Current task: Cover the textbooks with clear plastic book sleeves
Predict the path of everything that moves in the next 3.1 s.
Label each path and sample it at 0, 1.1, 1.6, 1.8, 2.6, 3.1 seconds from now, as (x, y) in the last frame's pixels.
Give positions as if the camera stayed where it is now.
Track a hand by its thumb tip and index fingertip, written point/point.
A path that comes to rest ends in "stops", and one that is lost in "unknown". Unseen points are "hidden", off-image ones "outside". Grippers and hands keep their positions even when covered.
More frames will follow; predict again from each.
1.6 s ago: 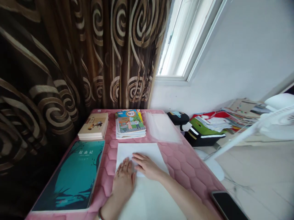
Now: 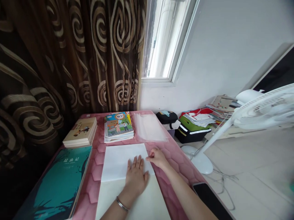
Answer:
left hand: (147, 172)/(144, 159) (149, 171)/(144, 159) (148, 171)/(144, 159) (148, 171)/(144, 159) (146, 170)/(143, 158) (119, 157)/(118, 148)

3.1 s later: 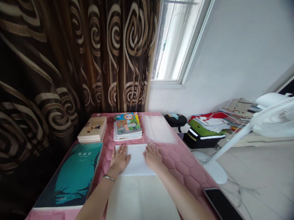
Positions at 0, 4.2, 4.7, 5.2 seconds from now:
green and cream textbook in a clear sleeve: (137, 176) (131, 176) stops
left hand: (128, 155)/(127, 146) (148, 215)/(152, 204) (117, 190)/(119, 175) (117, 196)/(115, 180)
right hand: (143, 153)/(143, 147) (132, 171)/(130, 161) (126, 183)/(125, 168) (111, 157)/(113, 149)

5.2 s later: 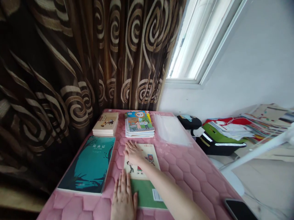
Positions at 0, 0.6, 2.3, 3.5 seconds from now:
green and cream textbook in a clear sleeve: (143, 172) (143, 171) (148, 170) (150, 170)
left hand: (131, 189)/(130, 174) (131, 191)/(130, 175) (128, 166)/(128, 163) (150, 152)/(148, 144)
right hand: (124, 151)/(125, 144) (138, 157)/(139, 148) (162, 163)/(164, 158) (154, 154)/(155, 146)

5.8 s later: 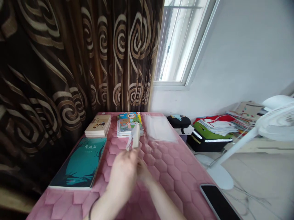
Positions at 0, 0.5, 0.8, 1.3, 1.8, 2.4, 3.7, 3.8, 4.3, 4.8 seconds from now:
green and cream textbook in a clear sleeve: (134, 144) (135, 169) (137, 166) (138, 165) (139, 166) (139, 166) (138, 160) (138, 157) stops
left hand: (133, 161)/(138, 153) (163, 196)/(161, 175) (137, 175)/(135, 161) (143, 153)/(140, 145) (132, 149)/(130, 142) (135, 151)/(132, 143) (125, 185)/(130, 169) (125, 182)/(130, 167) (130, 181)/(135, 171) (123, 179)/(128, 175)

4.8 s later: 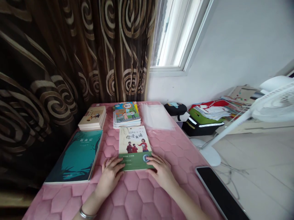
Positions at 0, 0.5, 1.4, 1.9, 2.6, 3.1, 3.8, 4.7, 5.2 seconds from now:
left hand: (121, 170)/(125, 166) (118, 172)/(122, 166) (124, 170)/(126, 166) (120, 171)/(122, 166) (123, 169)/(126, 166) (121, 172)/(122, 167) (118, 171)/(121, 166) (114, 148)/(115, 143) (114, 149)/(116, 148)
right hand: (148, 169)/(146, 165) (158, 167)/(153, 164) (149, 169)/(146, 163) (156, 168)/(152, 163) (150, 168)/(147, 163) (150, 161)/(147, 159) (136, 129)/(136, 128) (156, 145)/(157, 150) (156, 145)/(157, 149)

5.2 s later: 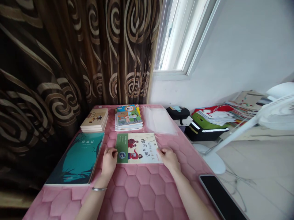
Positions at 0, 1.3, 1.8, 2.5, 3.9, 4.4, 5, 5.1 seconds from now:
left hand: (115, 152)/(117, 151) (114, 162)/(119, 159) (119, 163)/(125, 160) (112, 162)/(117, 161) (116, 163)/(121, 162) (125, 161)/(130, 160) (118, 141)/(120, 142) (118, 141)/(120, 142)
right hand: (158, 149)/(159, 154) (161, 161)/(156, 160) (156, 163)/(152, 160) (160, 161)/(156, 160) (159, 154)/(154, 155) (139, 136)/(139, 137) (147, 149)/(147, 151) (147, 147)/(147, 150)

